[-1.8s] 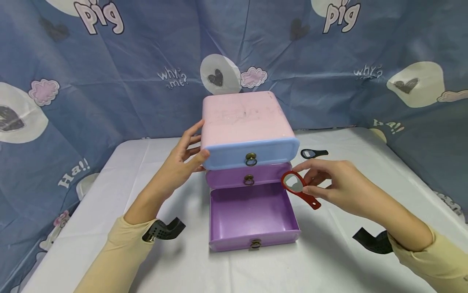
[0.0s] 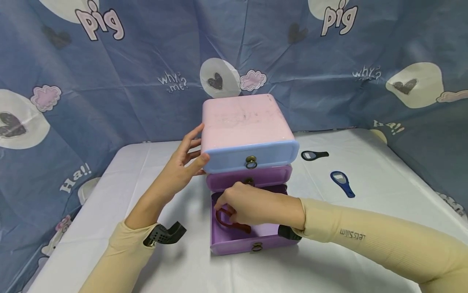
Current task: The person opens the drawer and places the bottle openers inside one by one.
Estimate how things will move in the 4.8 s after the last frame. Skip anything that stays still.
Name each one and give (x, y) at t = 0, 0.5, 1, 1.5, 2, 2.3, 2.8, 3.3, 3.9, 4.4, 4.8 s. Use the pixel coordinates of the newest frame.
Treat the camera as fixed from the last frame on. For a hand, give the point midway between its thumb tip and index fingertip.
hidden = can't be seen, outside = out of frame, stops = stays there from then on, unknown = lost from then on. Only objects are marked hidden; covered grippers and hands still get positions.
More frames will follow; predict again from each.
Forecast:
red bottle opener: (232, 221) (233, 226) (232, 228) (233, 230) stops
right hand: (219, 215) (221, 225) (224, 228) (228, 229) (225, 224) (227, 220) (236, 212) (269, 192) (304, 171) (316, 158) (323, 157)

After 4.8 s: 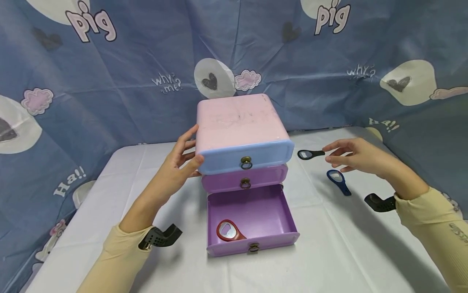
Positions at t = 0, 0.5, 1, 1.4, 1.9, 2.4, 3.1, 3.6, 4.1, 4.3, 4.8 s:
blue bottle opener: (339, 181) (339, 181) (339, 181) (339, 181) (339, 182) (339, 182) (336, 181) (333, 175) (328, 172) (326, 172) (317, 175)
right hand: (319, 156) (325, 160) (325, 168) (329, 172) (331, 176) (331, 178) (329, 174) (326, 168) (321, 164) (320, 164) (311, 167)

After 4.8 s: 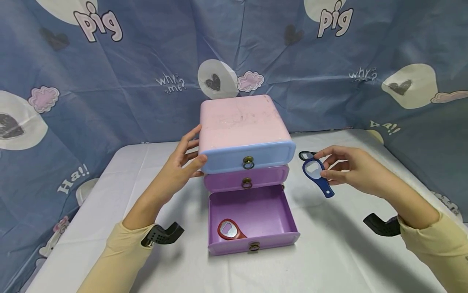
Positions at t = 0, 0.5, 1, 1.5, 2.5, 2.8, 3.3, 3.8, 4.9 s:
blue bottle opener: (318, 176) (303, 187) (283, 196) (267, 205) (250, 223) (246, 224) stops
right hand: (312, 168) (296, 179) (276, 188) (258, 197) (241, 217) (239, 219) (245, 216) (271, 191) (299, 141)

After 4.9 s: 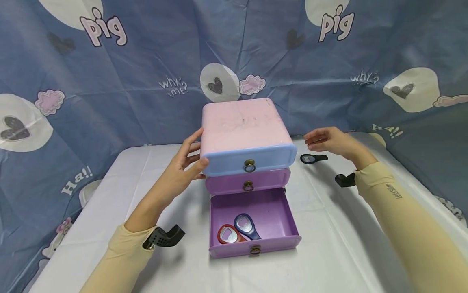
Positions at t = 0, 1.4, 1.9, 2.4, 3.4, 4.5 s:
black bottle opener: (313, 159) (315, 163) (315, 166) (314, 168) (320, 174) (318, 194)
right hand: (300, 144) (306, 162) (307, 165) (307, 167) (313, 171) (312, 190)

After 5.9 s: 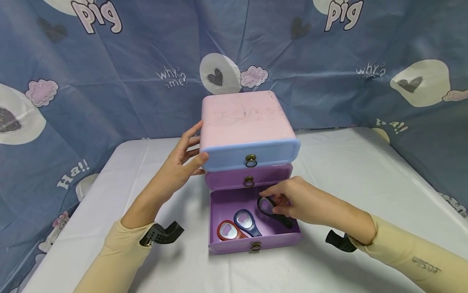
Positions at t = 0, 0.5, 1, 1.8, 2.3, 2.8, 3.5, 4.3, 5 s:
black bottle opener: (273, 212) (271, 213) (266, 215) (265, 217) (265, 217) (265, 217) (265, 217) (265, 217) hidden
purple drawer with ring pull: (254, 221) (254, 221) (254, 221) (254, 221) (254, 221) (254, 221) (254, 220) (250, 204) (248, 196)
right hand: (261, 204) (259, 209) (257, 210) (258, 250) (262, 263) (254, 258) (256, 255) (248, 230) (245, 209)

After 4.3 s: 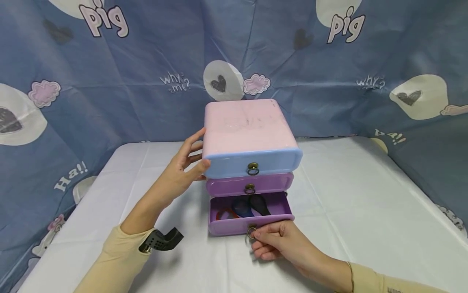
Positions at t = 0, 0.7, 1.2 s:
right hand: (247, 238) (245, 217) (244, 211)

